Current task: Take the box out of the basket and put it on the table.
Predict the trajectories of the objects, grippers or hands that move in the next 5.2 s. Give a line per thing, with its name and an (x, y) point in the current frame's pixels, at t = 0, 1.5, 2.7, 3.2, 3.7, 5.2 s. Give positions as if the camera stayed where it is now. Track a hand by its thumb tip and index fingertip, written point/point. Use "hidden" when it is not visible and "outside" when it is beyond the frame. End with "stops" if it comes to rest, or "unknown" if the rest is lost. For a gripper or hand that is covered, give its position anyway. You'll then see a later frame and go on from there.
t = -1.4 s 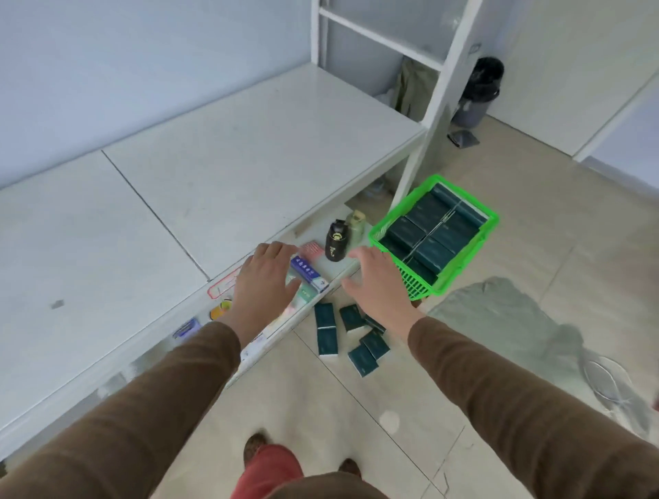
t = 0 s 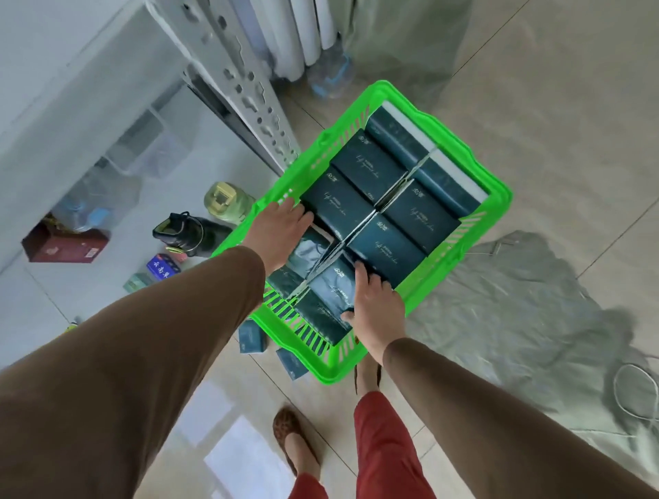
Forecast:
dark green box: (306, 250) outside outside stops
dark green box: (338, 283) outside outside stops
dark green box: (338, 203) (338, 203) (338, 203) (338, 203) (338, 203) (272, 245)
dark green box: (385, 250) (385, 250) (385, 250) (385, 250) (385, 250) (333, 270)
left hand: (285, 240)/(304, 212) outside outside outside outside (260, 277)/(237, 238)
right hand: (341, 313)/(360, 262) outside outside outside outside (343, 303)/(358, 272)

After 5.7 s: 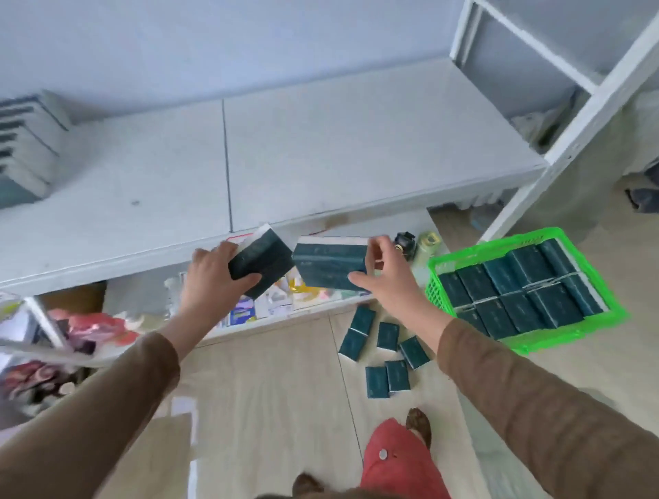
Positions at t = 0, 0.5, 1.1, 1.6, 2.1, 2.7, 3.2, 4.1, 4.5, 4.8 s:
dark green box: (261, 261) (104, 192) (87, 106) (85, 103) (79, 101) stops
dark green box: (332, 262) (166, 175) (139, 100) (132, 99) (130, 93) stops
dark green box: hidden hidden hidden hidden hidden hidden (466, 263) (459, 300) (473, 290) (452, 252)
dark green box: hidden hidden hidden hidden hidden hidden (481, 301) (465, 326) (477, 319) (476, 293)
left hand: (255, 277)/(239, 259) (96, 212)/(71, 191) (78, 116)/(66, 93) (72, 111)/(59, 88) (128, 118)/(124, 95) (348, 212)/(358, 189) (448, 266)/(458, 250) (450, 286)/(459, 285) (458, 277)/(464, 277) (433, 264)/(431, 245)
right hand: (350, 277)/(364, 255) (181, 183)/(193, 158) (154, 108)/(163, 98) (143, 106)/(153, 95) (181, 121)/(188, 107) (393, 228)/(401, 214) (489, 305)/(502, 298) (479, 341)/(484, 330) (486, 335)/(497, 327) (481, 309)/(494, 294)

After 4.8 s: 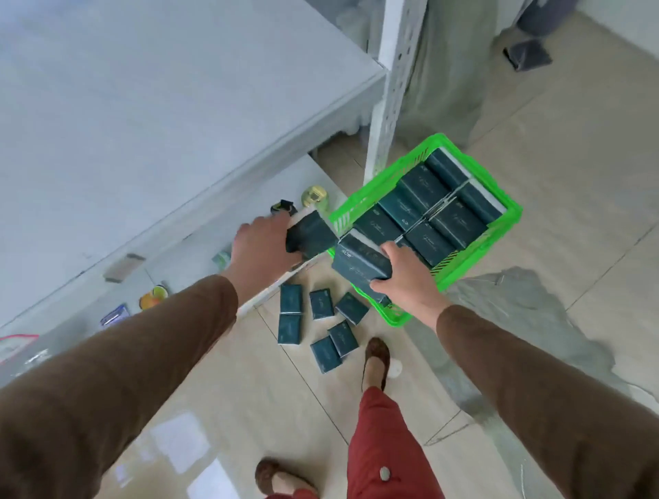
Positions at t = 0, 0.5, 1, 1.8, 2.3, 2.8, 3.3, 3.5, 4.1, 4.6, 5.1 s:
dark green box: (310, 234) outside outside outside outside stops
dark green box: (362, 263) outside outside outside outside stops
dark green box: (377, 226) (377, 226) (377, 226) (377, 226) (377, 226) (377, 226) (377, 226) (377, 226) (383, 228) (373, 246) (315, 243)
dark green box: (405, 258) (405, 258) (405, 258) (405, 258) (405, 258) (405, 258) (405, 258) (405, 258) (402, 256) (391, 269) (365, 260)
left hand: (296, 254)/(285, 230) outside outside outside outside outside (251, 264)/(260, 237) (314, 255)/(319, 232) (368, 229)/(376, 218) (369, 227)/(379, 219) (309, 257)/(296, 231)
right hand: (370, 284)/(380, 258) outside outside outside outside (1, 283)/(8, 240) (313, 282)/(326, 256) (373, 285)/(388, 265) (414, 264)/(423, 252) (409, 277)/(413, 254) (371, 279)/(382, 255)

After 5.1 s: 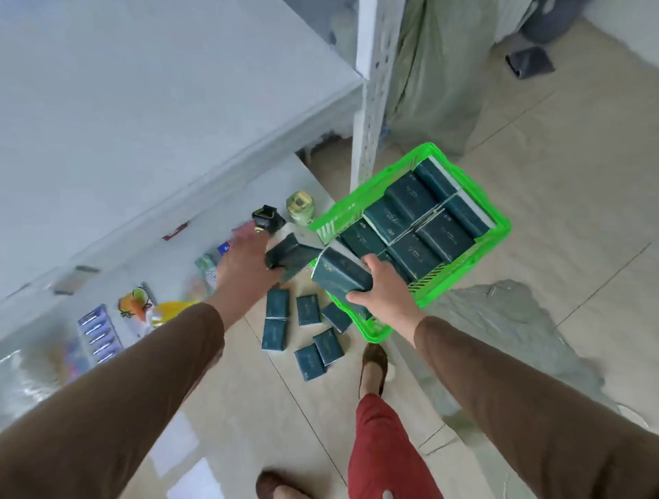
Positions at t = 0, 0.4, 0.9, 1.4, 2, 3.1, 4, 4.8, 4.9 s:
dark green box: (292, 253) outside outside outside outside hidden hidden hidden hidden
dark green box: (343, 274) (1, 398) outside outside outside hidden hidden hidden hidden
dark green box: (410, 197) (410, 197) (410, 197) (410, 197) (410, 197) (410, 197) (415, 197) (396, 218) (383, 214)
dark green box: (446, 236) (446, 236) (446, 236) (446, 236) (446, 236) (446, 236) (446, 228) (430, 236) (423, 234)
left hand: (281, 270)/(269, 242) outside outside outside outside (171, 270)/(179, 242) (396, 197)/(407, 185) (385, 214)/(396, 188) (375, 221)/(373, 195)
right hand: (345, 296)/(358, 270) (17, 412)/(48, 345) outside outside outside (242, 290)/(257, 260) (455, 241)/(463, 233) (431, 251)/(450, 235) (424, 249)/(443, 234)

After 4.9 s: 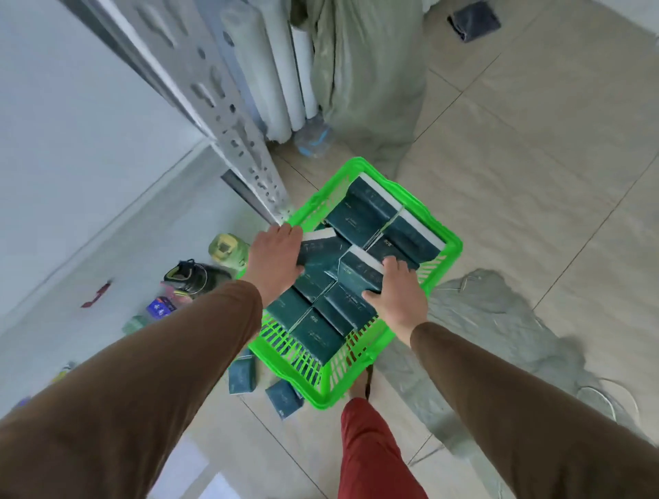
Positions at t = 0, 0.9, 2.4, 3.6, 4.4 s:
dark green box: (317, 250) hidden outside hidden hidden
dark green box: (361, 273) hidden outside stops
dark green box: (348, 306) (348, 306) (348, 306) (348, 306) (354, 291)
left hand: (302, 269)/(294, 238) outside outside (102, 458)/(116, 404) (319, 249)/(333, 233)
right hand: (364, 293)/(384, 270) outside outside (217, 459)/(238, 423) (358, 313)/(371, 286)

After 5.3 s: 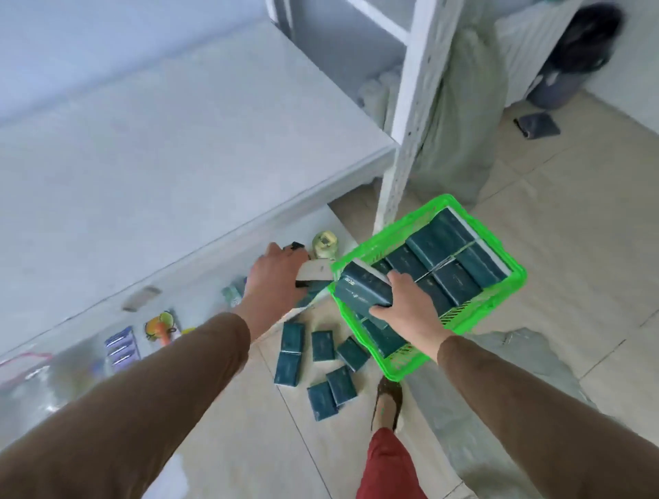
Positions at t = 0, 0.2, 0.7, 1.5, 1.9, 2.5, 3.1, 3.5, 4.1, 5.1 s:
dark green box: (314, 277) (100, 371) outside outside outside outside hidden hidden hidden hidden
dark green box: (364, 291) (210, 359) outside outside outside outside hidden hidden hidden hidden
dark green box: (451, 229) (451, 229) (451, 229) (451, 229) (451, 229) (451, 229) (451, 229) (451, 229) (454, 229) (416, 253)
dark green box: (483, 263) (483, 263) (483, 263) (483, 263) (483, 263) (483, 263) (483, 263) (483, 263) (481, 260) (463, 268)
left hand: (305, 287)/(304, 262) (125, 372)/(102, 336) outside outside outside outside (177, 370)/(186, 335) (326, 314)/(333, 287) (438, 234)/(451, 215) (413, 248)/(417, 232)
right hand: (369, 308)/(386, 292) (240, 362)/(257, 332) outside outside outside outside (252, 385)/(268, 360) (387, 345)/(400, 330) (503, 268)/(514, 252) (486, 275)/(484, 266)

